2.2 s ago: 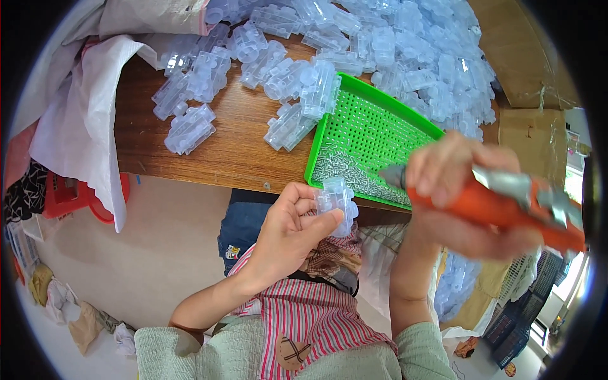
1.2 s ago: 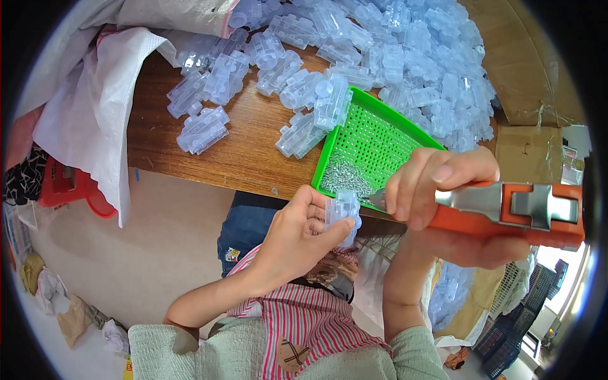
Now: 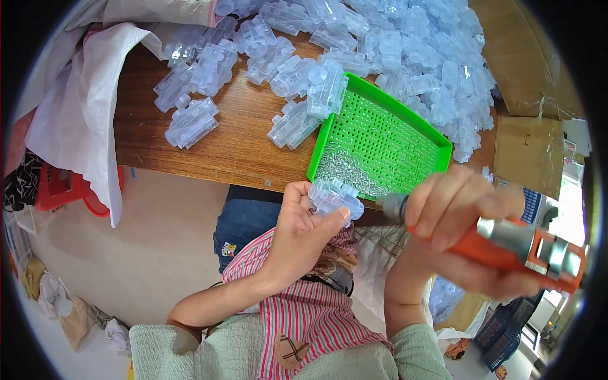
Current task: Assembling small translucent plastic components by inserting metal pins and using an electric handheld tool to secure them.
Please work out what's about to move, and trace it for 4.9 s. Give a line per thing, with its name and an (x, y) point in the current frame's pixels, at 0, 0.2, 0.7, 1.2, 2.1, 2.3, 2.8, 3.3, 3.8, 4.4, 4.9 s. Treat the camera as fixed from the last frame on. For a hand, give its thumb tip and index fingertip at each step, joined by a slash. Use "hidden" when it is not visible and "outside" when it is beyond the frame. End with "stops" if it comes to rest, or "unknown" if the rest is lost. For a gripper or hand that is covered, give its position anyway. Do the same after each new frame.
orange electric screwdriver: (494, 242) (485, 253) (463, 262) (463, 130) (497, 250) (485, 241) (514, 200) (469, 121) (472, 127) (502, 237) (491, 225)
left hand: (343, 211)/(324, 190) (343, 210)/(323, 189) (341, 215)/(320, 195) (341, 212)/(316, 185) (343, 208)/(312, 181) (346, 207)/(313, 181) (342, 212)/(316, 182) (337, 215)/(301, 173) (333, 208)/(295, 175) (340, 205)/(304, 175) (337, 205)/(305, 177)
right hand: (524, 309)/(500, 208) (506, 320)/(466, 214) (511, 305)/(446, 203) (486, 154)/(402, 91) (518, 313)/(486, 206) (507, 306)/(455, 195) (537, 263)/(498, 149) (469, 129)/(409, 88) (468, 138)/(410, 93) (487, 304)/(438, 190) (495, 257)/(400, 164)

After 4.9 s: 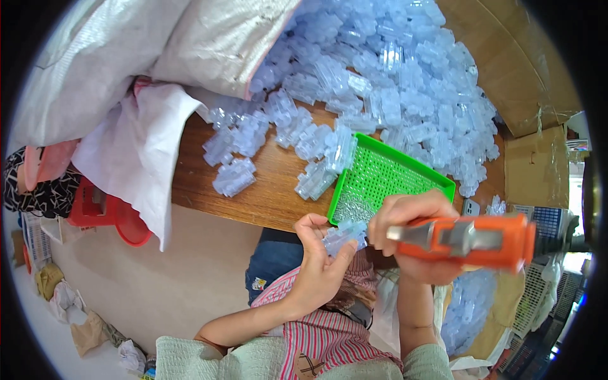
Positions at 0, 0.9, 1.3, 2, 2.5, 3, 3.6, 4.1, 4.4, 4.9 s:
orange electric screwdriver: (456, 239) (471, 122) stops
translucent plastic component: (345, 237) (292, 202) (275, 204) (438, 283) hidden hidden hidden hidden hidden hidden
translucent plastic component: (316, 179) (303, 172) (298, 170) (467, 263) (486, 316) (480, 310) hidden hidden hidden hidden
handful of translucent plastic components: (330, 146) (310, 135) (363, 114) (489, 310) (487, 331) (479, 349) hidden hidden hidden hidden
left hand: (352, 242)/(326, 220) (310, 195)/(290, 164) (288, 187)/(275, 166) (456, 275)/(460, 257) (487, 327)/(491, 311) (485, 311)/(490, 297) (502, 349)/(509, 342) outside (273, 146)/(272, 126) (304, 100)/(286, 98)
right hand: (459, 262)/(388, 205) (310, 155)/(320, 119) (374, 115)/(361, 110) (488, 318)/(492, 306) (469, 332)/(490, 332) (488, 367)/(496, 341) outside outside/(492, 377) (353, 227)/(362, 213) (440, 116)/(468, 96)

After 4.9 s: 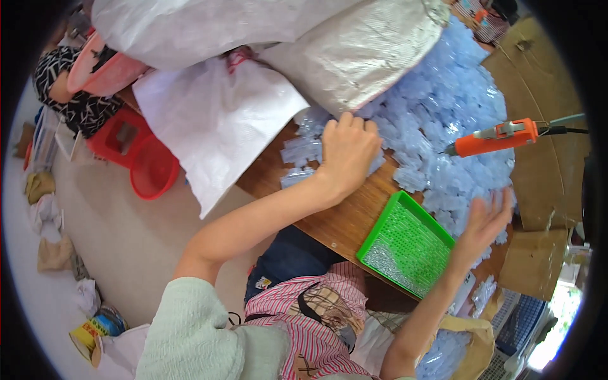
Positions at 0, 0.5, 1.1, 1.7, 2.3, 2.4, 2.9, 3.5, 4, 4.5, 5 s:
orange electric screwdriver: (494, 139) (482, 101) (479, 214) (462, 225) (474, 238) (477, 251) (470, 244) (465, 248) (459, 221) (459, 220) (471, 244)
translucent plastic component: hidden (352, 211) (352, 218) (372, 239) (372, 228) (372, 227) (373, 226) (374, 227) stops
left hand: (375, 143)/(362, 136) (338, 216)/(351, 188) (340, 233)/(360, 194) (358, 248)/(381, 227) (372, 235)/(380, 211) (371, 235)/(378, 203) (374, 233)/(374, 198) (377, 231)/(374, 201) (371, 233)/(380, 210) (374, 230)/(370, 206) (377, 230)/(372, 204)
right hand: (473, 195)/(496, 186) (483, 103)/(489, 92) (489, 201)/(467, 188) (474, 230)/(436, 205) (502, 272)/(464, 222) (507, 300)/(474, 237) (500, 297)/(461, 232) (509, 282)/(464, 226) (478, 235)/(437, 204) (474, 229)/(434, 202) (504, 295)/(465, 230)

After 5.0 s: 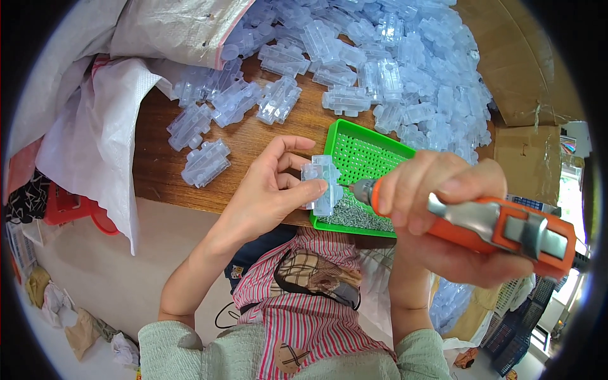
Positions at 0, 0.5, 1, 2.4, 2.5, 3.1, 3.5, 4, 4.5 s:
orange electric screwdriver: (475, 221) (465, 217) (452, 158) (465, 172) (487, 212) (478, 206) (473, 217) (466, 214) (470, 196)
left hand: (322, 184)/(310, 149) (320, 186)/(307, 145) (317, 194)/(317, 170) (318, 192)/(319, 167) (320, 193)/(319, 167) (320, 193)/(319, 166) (321, 194)/(319, 167) stops
right hand: (527, 281)/(458, 185) (498, 258)/(373, 164) (487, 176)/(404, 128) (512, 203)/(436, 136) (539, 265)/(478, 173) (527, 260)/(450, 161) (484, 220)/(426, 178) (459, 221)/(424, 175) (523, 253)/(447, 159)

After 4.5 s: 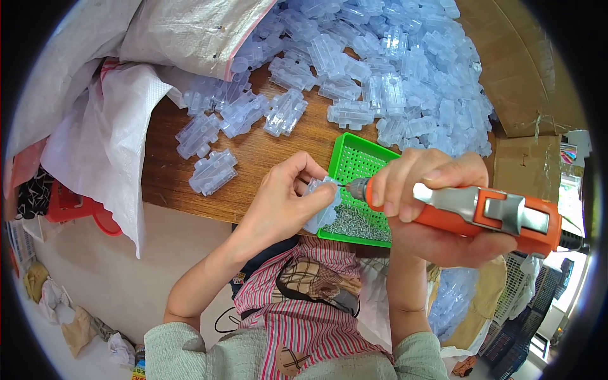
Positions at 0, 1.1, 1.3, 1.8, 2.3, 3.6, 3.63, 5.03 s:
orange electric screwdriver: (464, 211) (461, 219) (457, 221) (528, 169) (523, 310) stops
translucent plastic component: (323, 204) (322, 194) (324, 193) (321, 194) (449, 242) hidden hidden hidden
left hand: (331, 187)/(325, 182) (329, 196)/(315, 157) (329, 197)/(316, 158) (325, 214)/(315, 141) (364, 244)/(386, 164) (225, 197)/(246, 191) (224, 196)/(247, 190) (229, 202)/(249, 193)
right hand: (515, 262)/(444, 176) (490, 245)/(391, 159) (485, 246)/(383, 154) (431, 170)/(450, 123) (443, 250)/(453, 235) (394, 225)/(412, 224) (395, 226)/(412, 225) (329, 281)/(337, 279)

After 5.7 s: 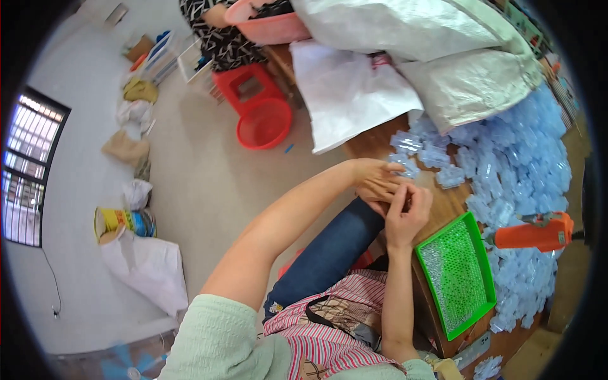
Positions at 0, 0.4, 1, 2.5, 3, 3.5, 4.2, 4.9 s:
small translucent plastic piece: hidden hidden hidden (331, 97) (331, 97) (335, 106) (323, 104) (328, 178)
left hand: (382, 212)/(403, 203) (385, 205)/(401, 197) (376, 203)/(378, 199) (342, 190)/(341, 185) (285, 187)/(282, 183) (283, 183)/(281, 181) (285, 180)/(284, 175) (322, 188)/(321, 193)
right hand: (401, 187)/(404, 188) (404, 180)/(407, 181) (406, 176)/(407, 177) (319, 115)/(326, 107) (343, 105)/(348, 91) (349, 114)/(350, 109) (332, 111)/(337, 103) (345, 169)/(350, 174)

